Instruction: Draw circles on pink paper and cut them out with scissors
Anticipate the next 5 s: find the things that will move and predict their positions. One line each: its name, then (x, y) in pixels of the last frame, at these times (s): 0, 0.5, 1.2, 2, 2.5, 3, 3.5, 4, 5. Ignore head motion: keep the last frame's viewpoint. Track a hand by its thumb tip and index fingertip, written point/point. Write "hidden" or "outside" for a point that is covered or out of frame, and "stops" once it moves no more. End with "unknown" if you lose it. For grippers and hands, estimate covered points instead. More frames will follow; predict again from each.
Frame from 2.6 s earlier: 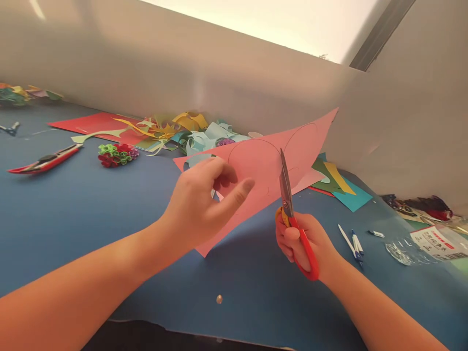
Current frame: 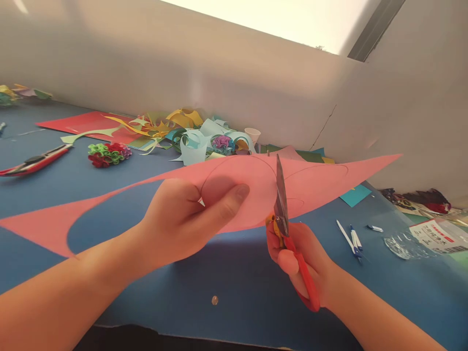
pink paper sheet with drawn circles: (256, 193) (252, 197) (248, 199) (245, 199) (243, 200) (241, 203) (240, 202) (239, 202) (235, 198)
left hand: (236, 194)/(201, 229) (234, 194)/(194, 225) (232, 192)/(186, 217) (231, 191)/(183, 213) (226, 191)/(180, 211) (222, 189)/(171, 205) (217, 187)/(164, 200) (216, 189)/(161, 203) (223, 162)/(193, 182)
right hand: (260, 256)/(286, 247) (264, 261)/(287, 247) (279, 251)/(290, 252) (280, 250)/(294, 253) (281, 250)/(296, 252) (284, 257)/(297, 255) (281, 253)/(298, 254) (274, 254)/(293, 257) (281, 253)/(299, 255)

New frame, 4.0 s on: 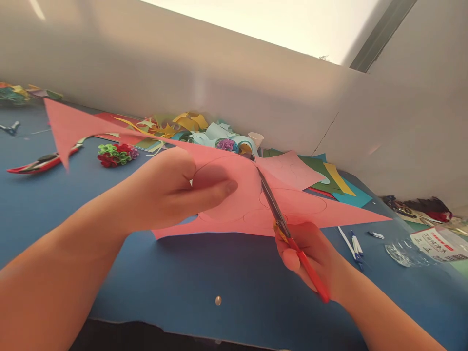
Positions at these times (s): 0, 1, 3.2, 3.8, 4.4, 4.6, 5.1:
red-handled scissors: (284, 230) (288, 231) hidden (303, 240) (302, 240) (301, 240) (300, 236)
pink paper sheet with drawn circles: (244, 201) (241, 197) (270, 213) (272, 216) (271, 218) stops
left hand: (223, 188)/(173, 199) (231, 163)/(202, 181) (258, 206)/(256, 213) (268, 207)/(263, 217) (266, 205)/(262, 215) (267, 204)/(261, 214) (263, 199)/(259, 210)

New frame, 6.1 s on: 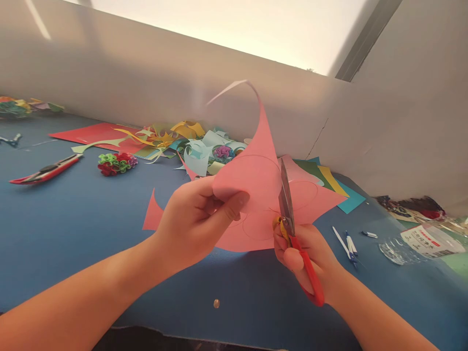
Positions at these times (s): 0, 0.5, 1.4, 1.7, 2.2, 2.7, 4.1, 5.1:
pink paper sheet with drawn circles: (254, 219) (253, 220) (249, 221) (247, 222) (245, 222) (242, 224) (242, 227) (239, 228)
pink paper circle: (247, 183) (246, 181) (244, 178) (243, 176) (242, 176) (240, 174) (244, 182) (242, 180)
left hand: (244, 196)/(244, 211) (242, 193)/(236, 212) (240, 190)/(234, 208) (237, 188)/(232, 208) (236, 186)/(231, 205) (231, 184)/(236, 196) (238, 191)/(229, 217) (233, 188)/(227, 215)
right hand: (287, 252)/(294, 254) (284, 256)/(292, 254) (286, 251)/(295, 252) (289, 247)/(292, 254) (278, 247)/(295, 253) (281, 249)/(296, 253) (292, 255)/(291, 253) (289, 259)/(292, 255)

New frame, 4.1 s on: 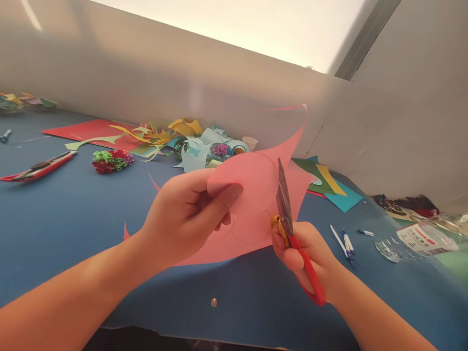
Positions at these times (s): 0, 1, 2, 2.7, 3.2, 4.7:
pink paper sheet with drawn circles: (240, 226) (237, 227) (233, 231) (229, 232) (237, 220) (237, 220)
pink paper circle: (243, 180) (241, 179) (236, 176) (234, 173) (233, 176) (235, 183)
left hand: (236, 189)/(227, 216) (231, 187)/(225, 214) (229, 181)/(216, 212) (225, 174)/(208, 206) (230, 183)/(226, 202) (246, 199)/(236, 206)
right hand: (291, 255)/(289, 252) (288, 258)/(290, 254) (285, 254)/(292, 255) (285, 251)/(293, 254) (283, 250)/(289, 255) (284, 254)/(287, 255)

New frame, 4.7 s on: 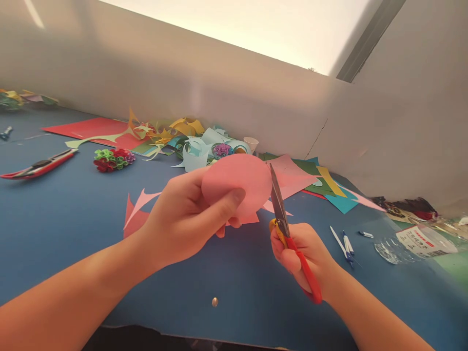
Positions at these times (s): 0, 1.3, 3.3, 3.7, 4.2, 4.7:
red-handled scissors: (285, 233) (283, 233) (282, 235) (280, 235) (280, 226) (275, 212)
pink paper sheet with drawn circles: (245, 217) (245, 217) (245, 217) (245, 217) (245, 217) (217, 201)
pink paper circle: (237, 183) (233, 178) (238, 187) (238, 188) (239, 216) (255, 225)
left hand: (248, 199)/(238, 206) (241, 188)/(227, 201) (239, 196)/(223, 223) (240, 197)/(223, 218) (229, 220)/(213, 217) (226, 202)/(221, 186)
right hand: (285, 255)/(287, 256) (274, 251)/(288, 254) (280, 244)/(282, 254) (279, 252)/(281, 255) (268, 234)/(284, 245) (258, 214)/(274, 230)

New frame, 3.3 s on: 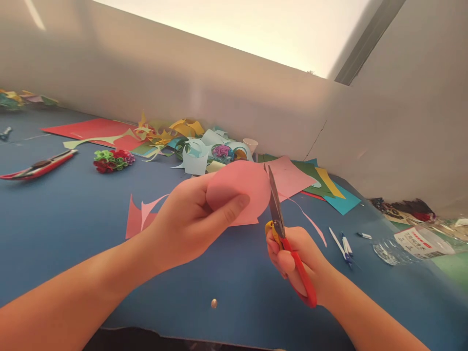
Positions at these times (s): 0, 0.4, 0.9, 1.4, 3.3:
red-handled scissors: (282, 236) (280, 236) (280, 228) (275, 213) (279, 183)
pink paper sheet with drawn circles: (238, 221) (238, 221) (238, 221) (216, 202) (213, 179)
pink paper circle: (238, 189) (238, 190) (239, 217) (254, 226) hidden
left hand: (240, 198)/(223, 225) (240, 198)/(224, 220) (229, 221)/(213, 219) (225, 203)/(220, 187) (200, 158)/(195, 154)
right hand: (279, 245)/(281, 255) (278, 253)/(281, 256) (268, 235)/(284, 246) (258, 215)/(274, 231) (264, 170)/(254, 186)

